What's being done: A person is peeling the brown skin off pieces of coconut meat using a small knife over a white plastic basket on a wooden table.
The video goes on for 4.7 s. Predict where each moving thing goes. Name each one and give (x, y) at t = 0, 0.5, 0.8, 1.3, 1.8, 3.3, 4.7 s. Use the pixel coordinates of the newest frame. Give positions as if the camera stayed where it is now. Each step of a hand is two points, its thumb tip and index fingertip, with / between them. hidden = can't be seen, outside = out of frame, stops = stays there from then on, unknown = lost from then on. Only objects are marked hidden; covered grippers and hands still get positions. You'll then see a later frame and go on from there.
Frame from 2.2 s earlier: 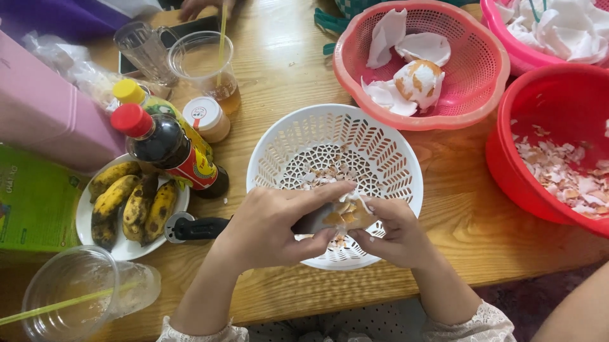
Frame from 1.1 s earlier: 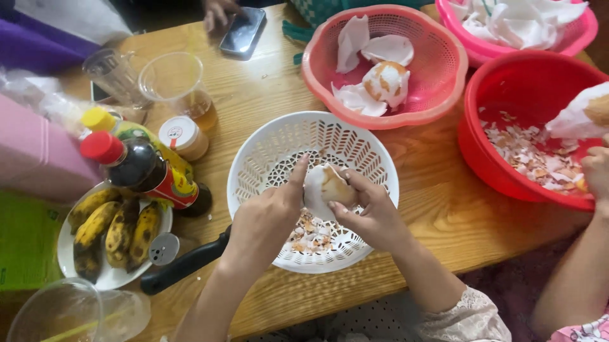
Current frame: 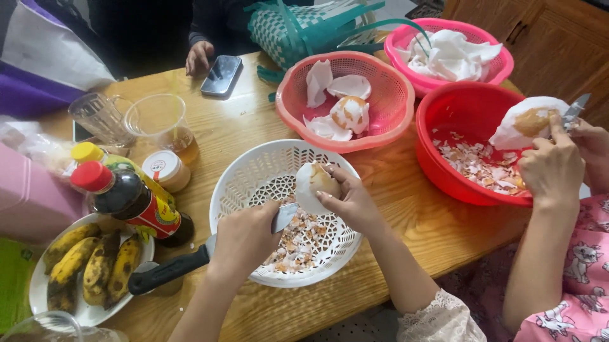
knife with black handle: (215, 247) (222, 249) (223, 244) (225, 240) (228, 244) (208, 247) (239, 240)
piece of coconut meat with brown skin: (317, 187) (319, 182) (316, 188) (311, 193) (309, 195) (305, 201) (290, 220)
left hand: (275, 233)/(275, 212) (267, 229)/(265, 224) (273, 229)/(274, 212) (272, 223)/(277, 204) (275, 224)/(278, 204) (224, 223)/(235, 217) (262, 207)/(259, 209)
right hand: (318, 196)/(317, 168) (320, 189)/(321, 162) (317, 198)/(315, 170) (311, 203)/(307, 175) (307, 205)/(303, 179) (306, 212)/(301, 184) (312, 255)/(302, 233)

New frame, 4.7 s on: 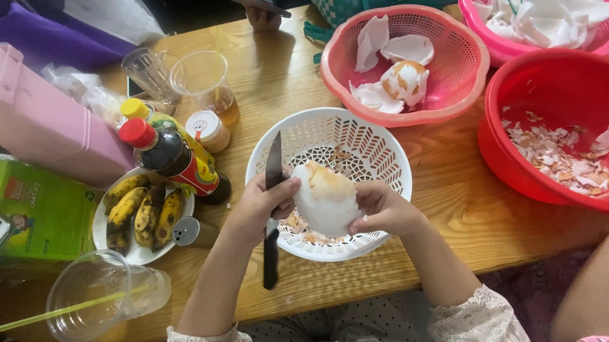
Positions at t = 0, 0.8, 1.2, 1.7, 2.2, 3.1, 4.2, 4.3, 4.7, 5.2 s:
knife with black handle: (272, 211) (266, 224) (263, 220) (265, 222) (261, 225) (262, 223) (260, 221) (258, 225) stops
piece of coconut meat with brown skin: (325, 198) (324, 178) (317, 180) (319, 177) (318, 184) (318, 181) (319, 180) (318, 181) (315, 183) (312, 183)
left hand: (299, 180)/(295, 182) (324, 221)/(323, 177) (316, 214)/(324, 182) (317, 215)/(323, 179) (323, 225)/(330, 183) (309, 221)/(311, 178) (310, 217)/(315, 178) (317, 222)/(319, 180) (314, 221)/(322, 183) (310, 212)/(320, 182)
right hand: (345, 236)/(337, 212) (328, 208)/(323, 196) (324, 206)/(322, 201) (330, 209)/(322, 192) (331, 217)/(321, 203) (330, 213)/(322, 200) (331, 213)/(326, 198) (331, 214)/(327, 200) (330, 215)/(325, 205) (328, 213)/(322, 204)

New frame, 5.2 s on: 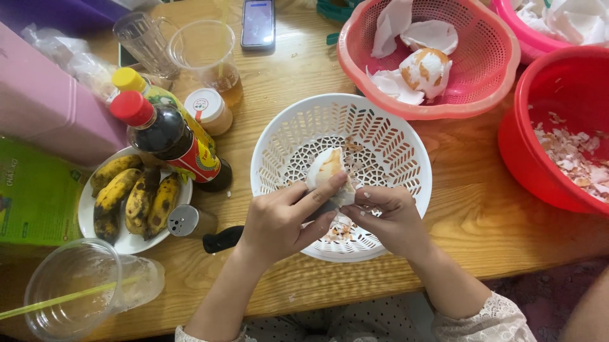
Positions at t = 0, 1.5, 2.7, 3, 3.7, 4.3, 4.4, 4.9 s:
knife with black handle: (272, 224) (292, 222) (276, 219) (278, 219) (279, 216) (281, 218) (281, 217) (285, 221)
piece of coconut meat with brown skin: (330, 177) (347, 175) (343, 169) (343, 171) (344, 172) (336, 175) stops
left hand: (332, 211)/(346, 178) (321, 198)/(331, 169) (342, 211)/(352, 168) (336, 206)/(350, 172) (324, 211)/(333, 160) (341, 212)/(353, 172) (340, 206)/(349, 169) (348, 221)/(348, 173)
right hand: (346, 210)/(340, 201) (354, 197)/(345, 174) (352, 201)/(345, 185) (350, 201)/(341, 186) (353, 204)/(342, 188) (349, 210)/(340, 202) (343, 209)/(336, 203) (345, 213)/(331, 190)

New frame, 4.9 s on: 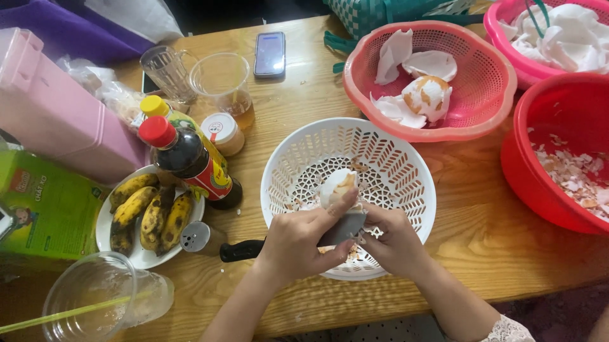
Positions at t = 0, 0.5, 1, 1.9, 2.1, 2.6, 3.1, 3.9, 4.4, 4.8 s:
piece of coconut meat with brown skin: (342, 193) (341, 195) (342, 193) (341, 195) (340, 195) (354, 193) (357, 197) (359, 206) (359, 214) (356, 201)
left hand: (352, 240)/(352, 194) (335, 222)/(346, 183) (345, 240)/(348, 190) (347, 232)/(357, 193) (343, 230)/(354, 193) (335, 245)/(342, 192) (341, 241)/(351, 194) (345, 247)/(348, 197) (339, 235)/(352, 198) (347, 248)/(352, 195)
right hand: (350, 232)/(336, 209) (349, 225)/(336, 213) (353, 230)/(340, 214) (351, 227)/(342, 218) (350, 226)/(340, 213) (358, 226)/(355, 201) (364, 228)/(359, 209) (368, 228)/(367, 218) (370, 226)/(363, 223) (365, 225)/(361, 220)

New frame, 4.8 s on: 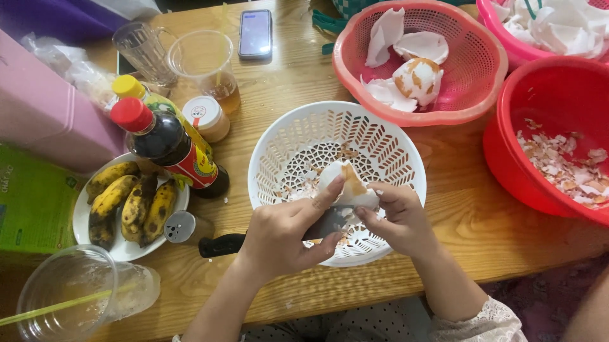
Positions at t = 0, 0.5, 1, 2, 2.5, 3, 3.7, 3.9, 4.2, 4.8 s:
piece of coconut meat with brown skin: (347, 187) (343, 188) (342, 188) (349, 192) (351, 197) (344, 188) (332, 187) stops
left hand: (338, 235)/(344, 181) (337, 226)/(347, 183) (336, 236)/(339, 181) (334, 236)/(340, 183) (331, 221)/(344, 184) (340, 240)/(339, 184) (341, 223)/(350, 182) (336, 221)/(345, 180) (333, 231)/(334, 176) (336, 235)/(344, 180)
right hand: (357, 212)/(353, 207) (355, 211)/(351, 207) (351, 213)/(345, 209) (366, 215)/(362, 206) (365, 217)/(361, 209) (357, 212)/(353, 208) (348, 209)/(338, 208) (343, 209)/(338, 211) (349, 211)/(342, 204) (350, 215)/(340, 206)

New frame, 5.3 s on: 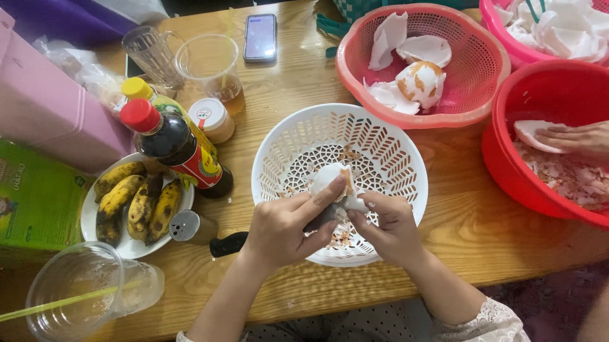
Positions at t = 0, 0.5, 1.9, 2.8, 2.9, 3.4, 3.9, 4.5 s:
left hand: (332, 220)/(343, 180) (342, 239)/(343, 182) (335, 229)/(338, 177) (335, 234)/(339, 178) (336, 234)/(340, 180) (332, 217)/(341, 177) (338, 232)/(336, 174) (341, 218)/(343, 177)
right hand: (351, 212)/(343, 206) (348, 215)/(338, 211) (349, 215)/(346, 198) (354, 212)/(354, 192) (355, 217)/(356, 197) (349, 218)/(349, 195) stops

